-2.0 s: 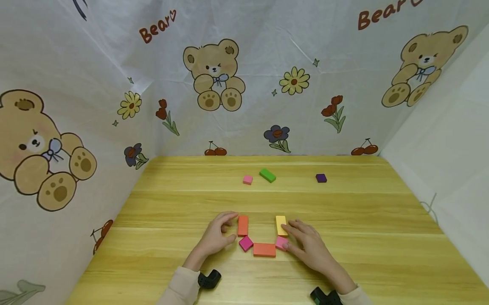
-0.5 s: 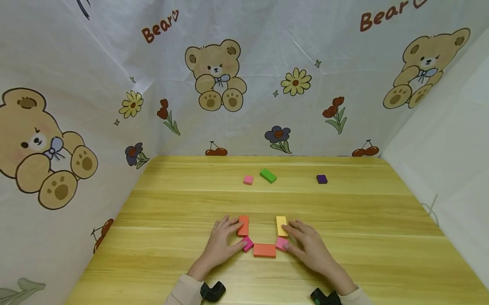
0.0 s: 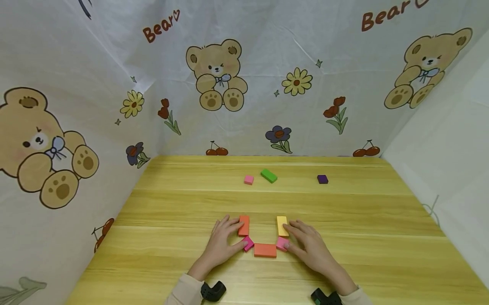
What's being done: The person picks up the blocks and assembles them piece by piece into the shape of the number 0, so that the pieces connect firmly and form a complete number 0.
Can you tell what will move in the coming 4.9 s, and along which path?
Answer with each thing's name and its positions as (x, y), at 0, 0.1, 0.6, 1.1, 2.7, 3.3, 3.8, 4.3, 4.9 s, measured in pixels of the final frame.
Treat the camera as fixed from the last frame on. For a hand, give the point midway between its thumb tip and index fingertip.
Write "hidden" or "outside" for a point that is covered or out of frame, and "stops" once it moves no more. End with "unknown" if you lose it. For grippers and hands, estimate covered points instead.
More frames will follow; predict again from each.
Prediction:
purple square block: (322, 179) (322, 179) (322, 179) (322, 179) (322, 181) (306, 186) (289, 194) (279, 203) (277, 209)
right hand: (287, 236) (288, 235) (308, 217) (334, 179) (328, 183) (313, 186) (295, 194) (286, 203) (283, 209)

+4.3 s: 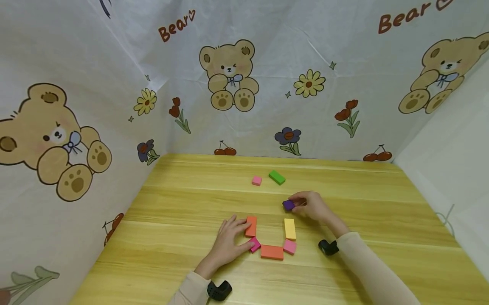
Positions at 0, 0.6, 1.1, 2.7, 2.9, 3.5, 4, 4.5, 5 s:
right hand: (294, 205) (291, 211) (292, 212) (293, 219) (291, 225) (289, 228) (288, 230) unknown

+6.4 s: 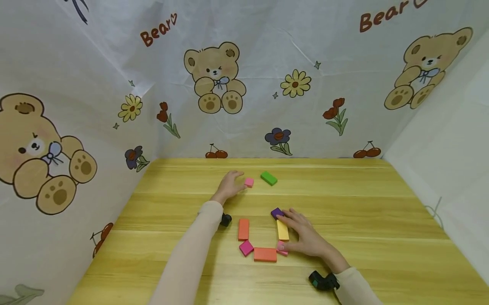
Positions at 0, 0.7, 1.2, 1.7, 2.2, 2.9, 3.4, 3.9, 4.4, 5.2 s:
light pink square block: (249, 182) (249, 182) (246, 181) (243, 183) (245, 196) (245, 210) (246, 213) stops
left hand: (248, 180) (251, 182) (248, 180) (245, 184) (247, 196) (248, 209) stops

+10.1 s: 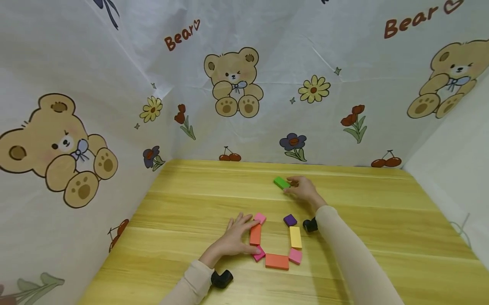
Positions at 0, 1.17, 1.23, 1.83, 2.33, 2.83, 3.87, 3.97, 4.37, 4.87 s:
green rectangular block: (282, 183) (284, 185) (284, 186) (282, 196) (277, 207) (276, 210) stops
right hand: (289, 184) (293, 189) (293, 189) (291, 199) (286, 208) (283, 211) (283, 214) (283, 214) (284, 213) (292, 215)

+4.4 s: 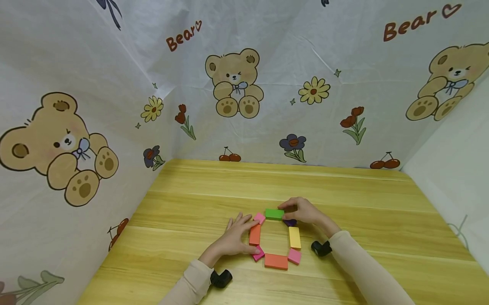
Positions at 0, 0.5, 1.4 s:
right hand: (284, 213) (292, 216) (294, 219)

